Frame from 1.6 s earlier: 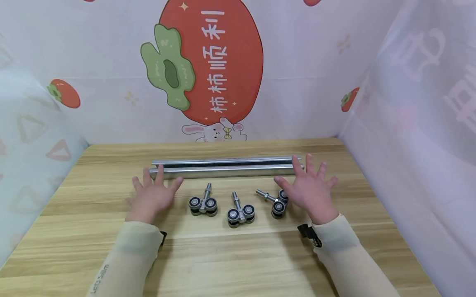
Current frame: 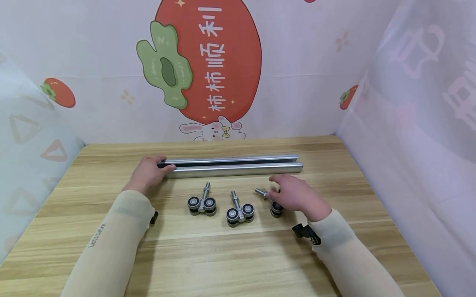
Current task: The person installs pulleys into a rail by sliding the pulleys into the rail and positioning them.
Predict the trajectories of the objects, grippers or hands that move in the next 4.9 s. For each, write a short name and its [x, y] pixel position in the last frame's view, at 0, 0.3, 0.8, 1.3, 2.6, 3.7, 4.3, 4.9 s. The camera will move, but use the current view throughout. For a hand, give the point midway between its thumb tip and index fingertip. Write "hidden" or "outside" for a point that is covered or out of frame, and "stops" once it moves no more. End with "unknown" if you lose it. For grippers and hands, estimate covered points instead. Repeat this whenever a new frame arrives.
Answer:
four-wheel metal pulley with bolt: [274, 202] [274, 202] [274, 202] [275, 200] [280, 190] [289, 182] [304, 176] [320, 170]
right hand: [264, 187] [265, 192] [263, 198] [265, 194] [281, 183] [289, 175] [306, 168] [322, 162]

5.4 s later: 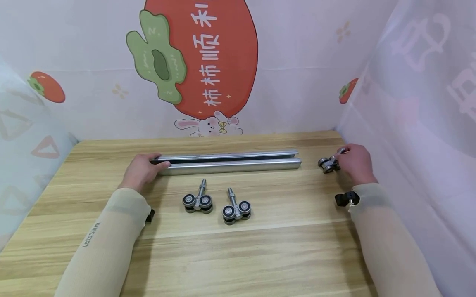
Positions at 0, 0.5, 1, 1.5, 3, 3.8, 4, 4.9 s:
four-wheel metal pulley with bolt: [329, 163] [328, 159] [314, 160] [308, 160] [297, 157] [286, 156] [282, 156] [257, 155]
right hand: [335, 154] [333, 152] [320, 153] [313, 151] [295, 152] [284, 152] [281, 152] [253, 153]

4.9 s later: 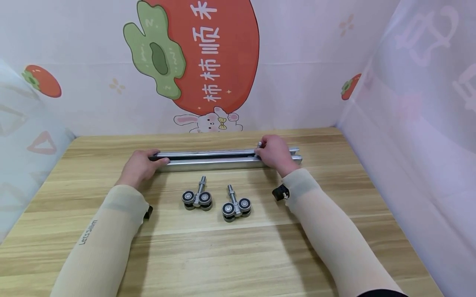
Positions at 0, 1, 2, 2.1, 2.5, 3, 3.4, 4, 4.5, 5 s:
four-wheel metal pulley with bolt: [257, 153] [241, 152] hidden hidden hidden hidden [164, 158] [155, 156] [149, 157] [151, 157]
left hand: [159, 154] [157, 156] [156, 156] [157, 156] [156, 156] [157, 156] [157, 156] [156, 155] [153, 157] [150, 160]
right hand: [254, 150] [239, 150] [199, 151] [196, 151] [183, 151] [169, 152] [162, 152] [155, 152] [150, 153] [146, 153]

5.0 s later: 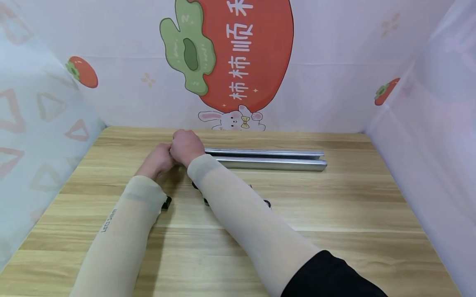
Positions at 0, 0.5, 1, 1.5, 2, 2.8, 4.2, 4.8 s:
four-wheel metal pulley with bolt: [257, 211] [257, 211] [257, 211] [257, 211] [257, 211] [261, 209] [266, 194] [268, 190]
right hand: [172, 147] [180, 152] [225, 142] [253, 173] [254, 186] [247, 189] [255, 170] [257, 170]

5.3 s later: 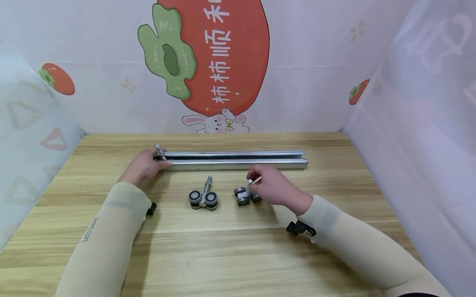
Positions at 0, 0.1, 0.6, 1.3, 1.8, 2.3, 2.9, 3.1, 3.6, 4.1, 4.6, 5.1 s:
four-wheel metal pulley with bolt: [247, 194] [247, 194] [249, 194] [262, 190] [278, 186] [289, 182] [310, 176] [321, 174] [344, 167] [353, 164] [347, 164] [333, 162]
right hand: [244, 185] [244, 186] [248, 187] [260, 184] [278, 179] [289, 177] [313, 170] [324, 165] [349, 158] [359, 156] [352, 155] [338, 153]

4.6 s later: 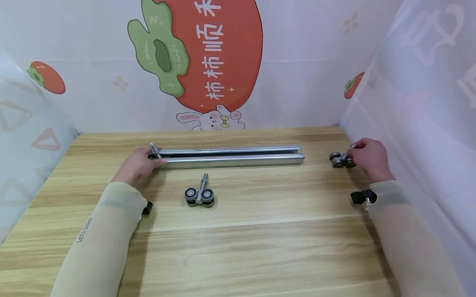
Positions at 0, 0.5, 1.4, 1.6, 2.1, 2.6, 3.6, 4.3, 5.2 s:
four-wheel metal pulley with bolt: [343, 158] [329, 157] [311, 155] [310, 155] [310, 155] [303, 154] [298, 153] [292, 152] [256, 151]
right hand: [348, 150] [333, 147] [313, 146] [312, 146] [311, 145] [302, 146] [298, 146] [291, 147] [253, 148]

